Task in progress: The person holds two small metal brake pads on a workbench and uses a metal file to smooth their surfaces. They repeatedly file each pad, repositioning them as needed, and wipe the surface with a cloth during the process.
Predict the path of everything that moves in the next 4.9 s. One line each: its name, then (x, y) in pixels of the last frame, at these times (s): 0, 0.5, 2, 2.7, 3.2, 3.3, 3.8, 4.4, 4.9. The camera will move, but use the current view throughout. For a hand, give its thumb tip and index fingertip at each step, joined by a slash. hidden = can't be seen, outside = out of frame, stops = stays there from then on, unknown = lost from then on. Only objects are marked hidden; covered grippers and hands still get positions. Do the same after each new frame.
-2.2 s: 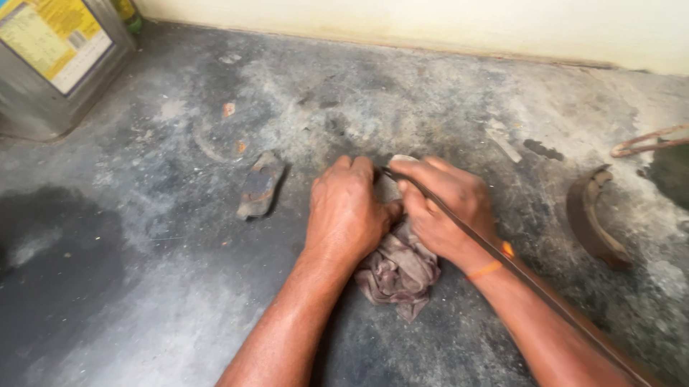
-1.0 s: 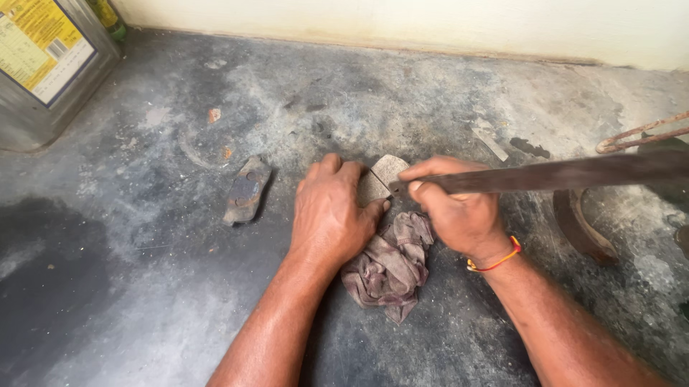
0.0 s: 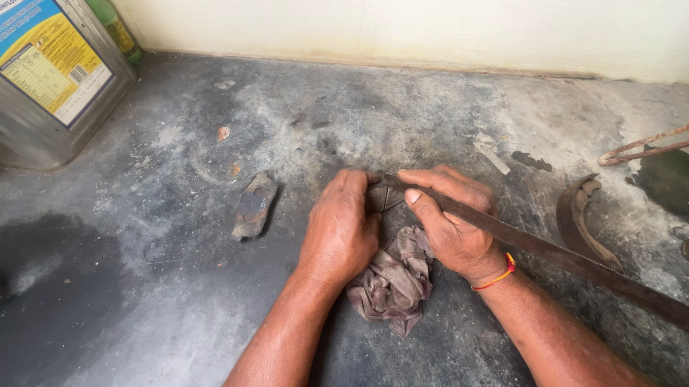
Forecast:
long metal hacksaw blade: (544, 249) (551, 224) (546, 238) (550, 238) (545, 237) (541, 236) (558, 234) (555, 234) (577, 192)
left hand: (373, 217)/(372, 181) (374, 214)/(364, 175) (370, 213)/(361, 177) (382, 211)/(372, 195) stops
right hand: (413, 190)/(405, 173) (412, 196)/(404, 187) (397, 202)/(389, 193) (421, 185)/(412, 173) (415, 191)/(405, 178) (410, 197)/(399, 183) (421, 180)/(411, 170) (416, 187)/(408, 176) (452, 166)/(443, 157)

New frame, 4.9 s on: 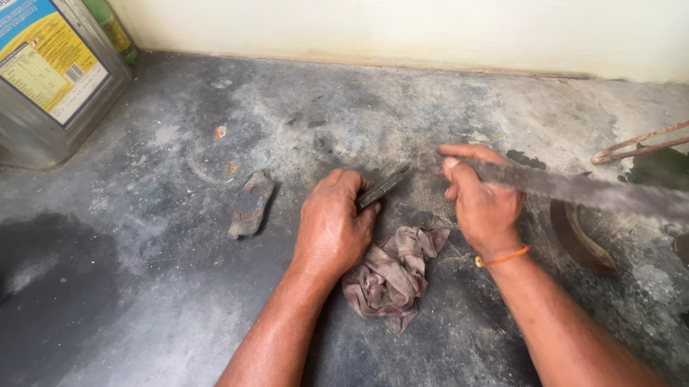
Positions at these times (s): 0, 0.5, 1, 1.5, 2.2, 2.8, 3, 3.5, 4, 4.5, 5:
long metal hacksaw blade: (571, 188) (557, 212) (553, 182) (568, 190) (538, 218) (548, 200) (549, 199) (569, 199) (574, 193) (575, 202) (563, 179)
light beige brake pad: (376, 191) (374, 193) (374, 192) (375, 194) (374, 193) (377, 191) (377, 193) (382, 189) (378, 190) (357, 175) (328, 166)
left hand: (375, 207)/(366, 195) (373, 208)/(363, 199) (373, 207)/(366, 196) (375, 207)/(366, 199) (379, 206)/(368, 196) (379, 207)/(369, 191) (379, 205)/(370, 191) (378, 206)/(366, 192) (375, 201)/(364, 194) (356, 186)/(347, 188) (318, 171)/(300, 151)
right hand: (447, 163)/(437, 154) (429, 174)/(419, 163) (433, 169)/(424, 159) (440, 166)/(431, 155) (410, 189)/(398, 179) (417, 179)/(407, 172) (430, 176)/(421, 166) (442, 166)/(433, 156) (451, 159)/(443, 150) (450, 161)/(442, 151) (423, 173)/(419, 163)

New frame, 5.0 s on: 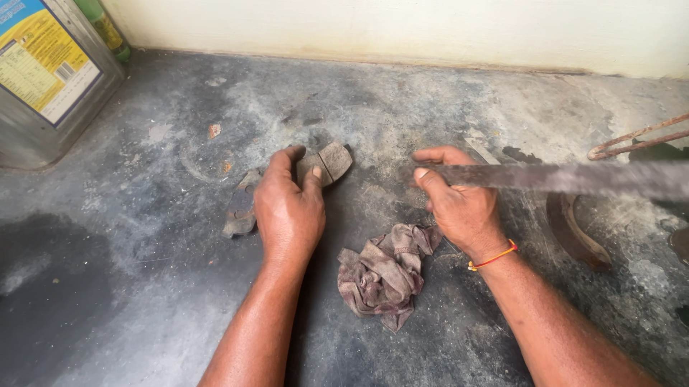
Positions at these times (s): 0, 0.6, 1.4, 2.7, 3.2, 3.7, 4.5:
long metal hacksaw blade: (560, 178) (535, 139) (540, 155) (577, 175) (586, 168) (586, 176) (582, 181)
dirty mauve cloth rag: (383, 273) (383, 273) (383, 273) (428, 175) (291, 236) (196, 257) (48, 337)
left hand: (315, 171)/(297, 151) (324, 188)/(295, 153) (330, 192)/(301, 155) (418, 194)/(416, 174) (287, 284)/(285, 238) (190, 298)/(193, 266) (74, 335)/(71, 311)
right hand: (420, 172)/(417, 162) (397, 176)/(397, 169) (400, 169)/(402, 161) (461, 140)/(466, 133) (465, 140)/(467, 134) (459, 142)/(459, 136) (446, 145)/(446, 140)

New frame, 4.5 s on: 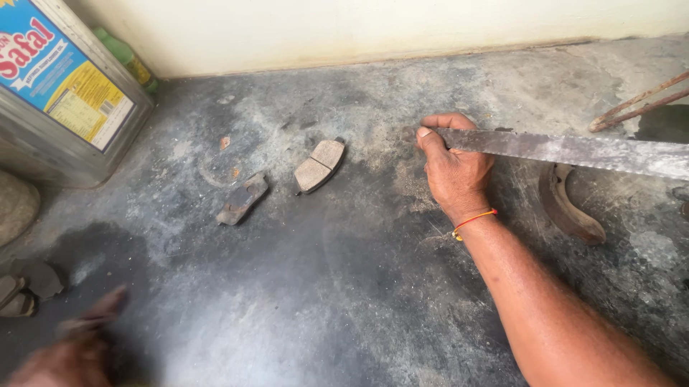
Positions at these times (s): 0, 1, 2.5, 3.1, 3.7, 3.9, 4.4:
long metal hacksaw blade: (560, 149) (578, 151) (492, 197) (497, 185) (496, 191) (490, 176) (489, 227)
dark grey brake pad: (242, 199) (370, 208) (367, 182) stops
dirty mauve cloth rag: (97, 314) (69, 312) stops
left hand: (119, 316)/(117, 297) (356, 193)/(372, 212) (372, 204)/(356, 175) (369, 204)/(355, 177) (364, 207)/(350, 176) (366, 208)/(350, 177) (363, 207)/(344, 182)
right hand: (424, 129)/(424, 124) (429, 130)/(431, 125) (380, 174)/(376, 172) (375, 169)/(373, 168) (383, 178)/(380, 178) (365, 168)/(362, 166) (373, 180)/(370, 176)

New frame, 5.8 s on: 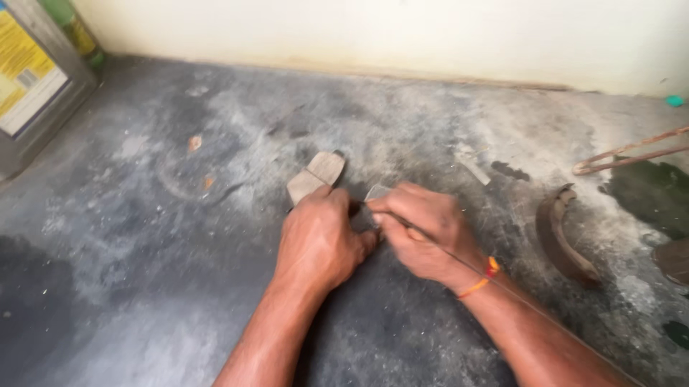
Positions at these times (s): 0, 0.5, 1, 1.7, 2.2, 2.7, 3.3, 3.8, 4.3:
long metal hacksaw blade: (506, 292) (524, 257) (531, 235) (517, 217) (555, 198) (567, 200) (576, 187) (537, 171) (528, 177)
dirty mauve cloth rag: hidden hidden hidden outside outside (110, 308) (209, 256) stops
left hand: (374, 233)/(351, 209) (373, 236)/(348, 206) (373, 237)/(347, 208) (378, 239)/(347, 206) (103, 314)/(47, 296) unknown
right hand: (384, 209)/(380, 206) (385, 202)/(384, 205) (393, 205)/(392, 205) (379, 197)/(378, 191) (416, 177)/(414, 172) (420, 174)/(418, 170) (413, 174)/(410, 170) (410, 181)/(404, 174) (404, 183)/(398, 175)

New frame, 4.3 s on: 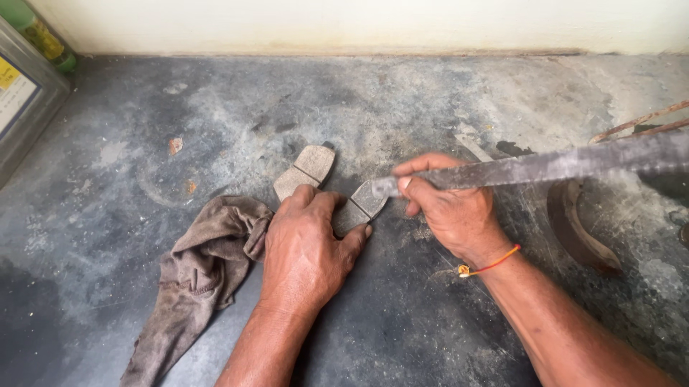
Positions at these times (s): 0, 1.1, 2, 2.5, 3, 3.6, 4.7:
long metal hacksaw blade: (538, 168) (543, 177) (541, 175) (541, 175) (541, 173) (541, 184) (536, 188)
right hand: (403, 183)/(396, 175) (396, 181)/(390, 171) (395, 178)/(389, 170) (394, 178)/(388, 170) (390, 179)/(385, 170) (389, 176)/(383, 167) (384, 179)/(378, 171)

